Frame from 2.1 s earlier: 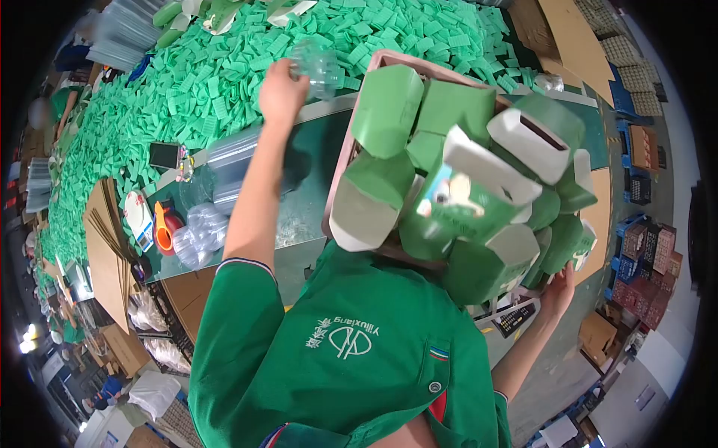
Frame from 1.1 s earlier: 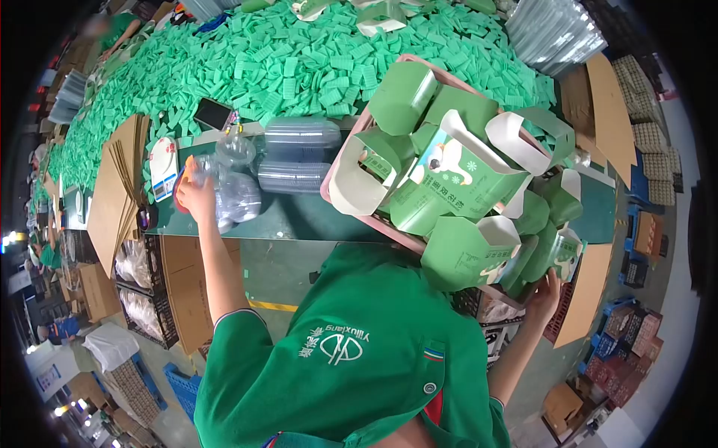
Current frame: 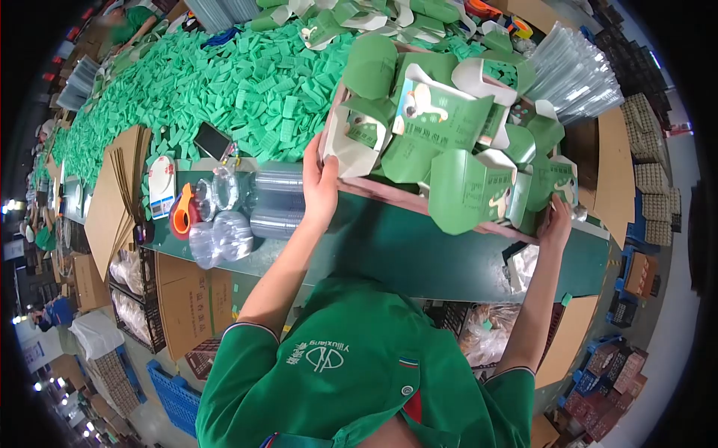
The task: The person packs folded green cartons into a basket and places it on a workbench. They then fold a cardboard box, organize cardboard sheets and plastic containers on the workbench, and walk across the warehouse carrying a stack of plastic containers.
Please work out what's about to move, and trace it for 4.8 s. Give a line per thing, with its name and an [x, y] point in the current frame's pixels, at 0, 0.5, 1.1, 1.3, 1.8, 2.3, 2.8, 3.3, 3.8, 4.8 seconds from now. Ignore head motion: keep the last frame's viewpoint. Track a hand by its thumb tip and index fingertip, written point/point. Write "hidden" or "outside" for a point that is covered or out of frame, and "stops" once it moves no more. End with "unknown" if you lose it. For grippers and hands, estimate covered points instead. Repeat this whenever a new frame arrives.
pink basket of green cartons: [441, 143] [448, 102] [449, 80] [452, 80] [440, 90] stops
left hand: [333, 159]/[323, 135] [352, 99]/[341, 81] [356, 89]/[346, 73] [356, 92]/[346, 78] [331, 147]/[325, 125] [331, 215]/[329, 197] [318, 331]/[317, 321] unknown
right hand: [556, 197]/[555, 196] [555, 133]/[554, 133] [550, 119]/[549, 117] [560, 123]/[559, 122] [569, 116]/[563, 114] [554, 145]/[544, 142] [509, 129]/[512, 115] [300, 274]/[301, 277] [211, 368]/[212, 365] [273, 364]/[275, 356]

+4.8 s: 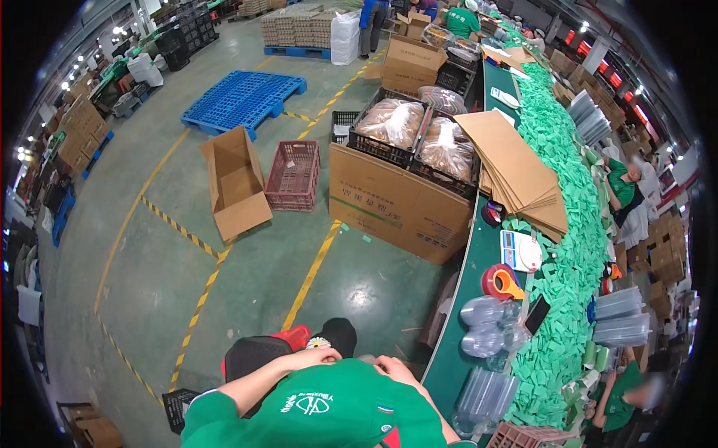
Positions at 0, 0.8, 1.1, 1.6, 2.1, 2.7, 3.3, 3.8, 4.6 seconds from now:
left hand: [337, 365]/[340, 361] [300, 254]/[305, 255] [287, 238]/[291, 237] [274, 179]/[278, 181] [268, 152]/[273, 154] [249, 169]/[251, 172] [267, 180]/[268, 185] [258, 197]/[256, 200] [264, 218]/[262, 220]
right hand: [375, 368]/[376, 366] [340, 266]/[343, 274] [321, 227]/[324, 236] [315, 181]/[319, 185] [305, 160]/[309, 167] [273, 178]/[275, 184] [279, 217]/[279, 223] [280, 221]/[279, 227] [287, 228]/[286, 233]

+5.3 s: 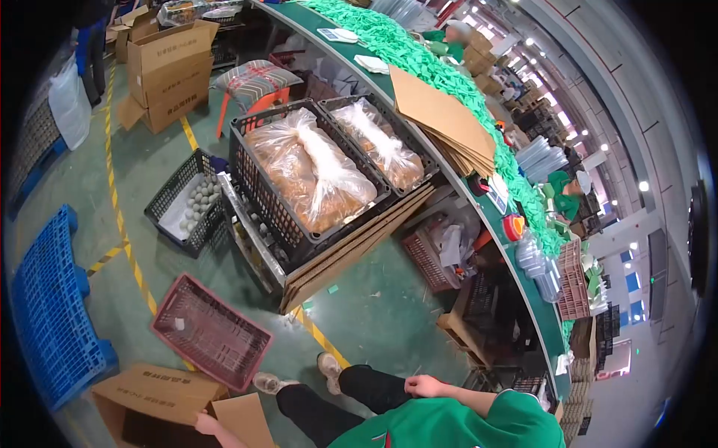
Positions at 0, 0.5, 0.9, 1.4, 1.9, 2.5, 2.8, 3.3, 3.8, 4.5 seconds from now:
open cardboard box with white label: [174, 414] [135, 417] [85, 372] [140, 375] [185, 436] [209, 435] [244, 423] [245, 421] [241, 432] outside
right hand: [407, 389]/[409, 392] [492, 267]/[486, 260] [670, 193]/[662, 182] [414, 343]/[398, 325] [397, 421]/[380, 403] outside outside outside outside outside

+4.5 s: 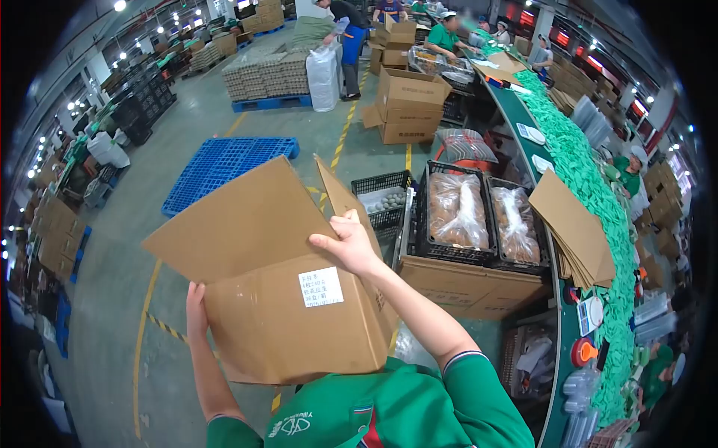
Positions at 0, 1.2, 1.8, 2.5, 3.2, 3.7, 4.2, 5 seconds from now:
open cardboard box with white label: [286, 280] [260, 270] [234, 275] [278, 295] [283, 304] [282, 303] [279, 306] [215, 340]
left hand: [202, 285]/[204, 272] [204, 258]/[198, 254] [138, 259]/[133, 255] [106, 301]/[97, 281] [105, 310]/[96, 289] [105, 307]/[97, 286] [103, 308]/[95, 288] [140, 354]/[132, 348]
right hand: [311, 242]/[317, 235] [384, 315]/[386, 314] [363, 299]/[363, 290] [415, 257]/[397, 251] [424, 268]/[405, 264] [424, 271]/[407, 263] [422, 273]/[403, 266] [363, 312]/[361, 319]

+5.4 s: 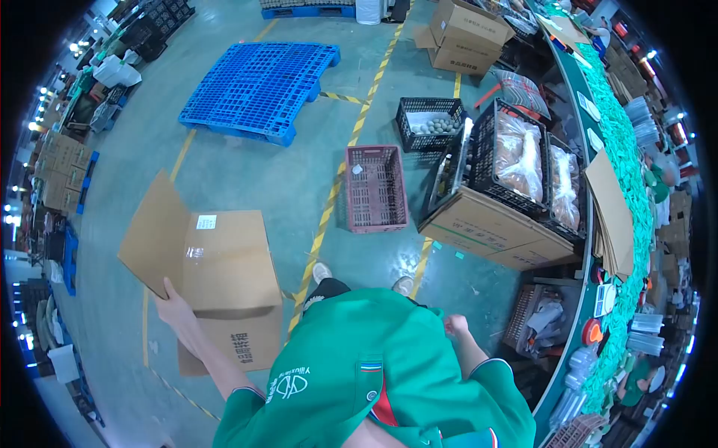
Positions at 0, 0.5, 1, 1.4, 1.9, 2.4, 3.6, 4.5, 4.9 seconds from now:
open cardboard box with white label: [213, 274] [171, 239] [172, 234] [172, 242] [169, 176] [186, 88] [249, 60] [272, 66] [272, 66]
left hand: [163, 280]/[154, 284] [130, 266]/[131, 270] [127, 265]/[127, 267] [133, 260]/[133, 263] [129, 186]/[127, 194] [148, 84]/[144, 90] [263, 61]/[261, 71] [342, 64]/[345, 67] [327, 73]/[331, 72]
right hand: [446, 316]/[443, 321] [390, 306]/[391, 311] [349, 268]/[357, 268] [345, 237]/[353, 237] [334, 210]/[337, 216] [320, 151]/[321, 153] [357, 66]/[356, 69] [304, 170]/[301, 173] [355, 149]/[353, 149]

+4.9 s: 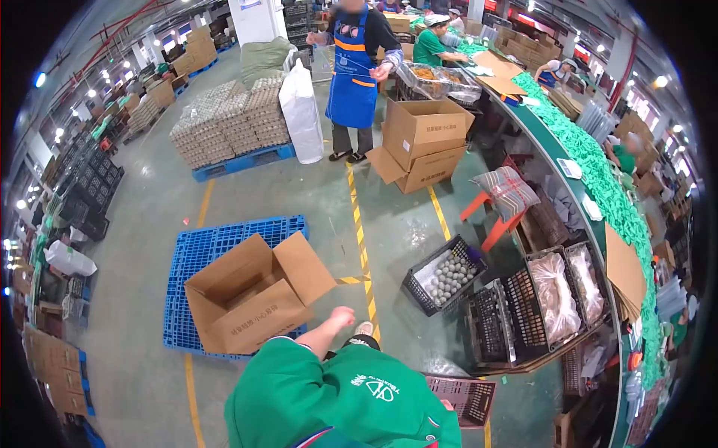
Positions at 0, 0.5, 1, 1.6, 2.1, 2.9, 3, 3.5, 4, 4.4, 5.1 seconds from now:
open cardboard box with white label: [254, 297] [254, 297] [254, 297] [254, 297] [265, 292] [306, 333] [330, 360] outside hidden hidden outside
left hand: [352, 319]/[354, 313] [361, 307]/[364, 308] [369, 364]/[376, 362] [274, 353]/[272, 346] [266, 306]/[257, 292] [282, 333]/[280, 325] [301, 365]/[300, 357] outside outside unknown
right hand: [434, 401]/[432, 401] [423, 423]/[423, 423] [406, 433]/[405, 435] outside outside outside outside unknown

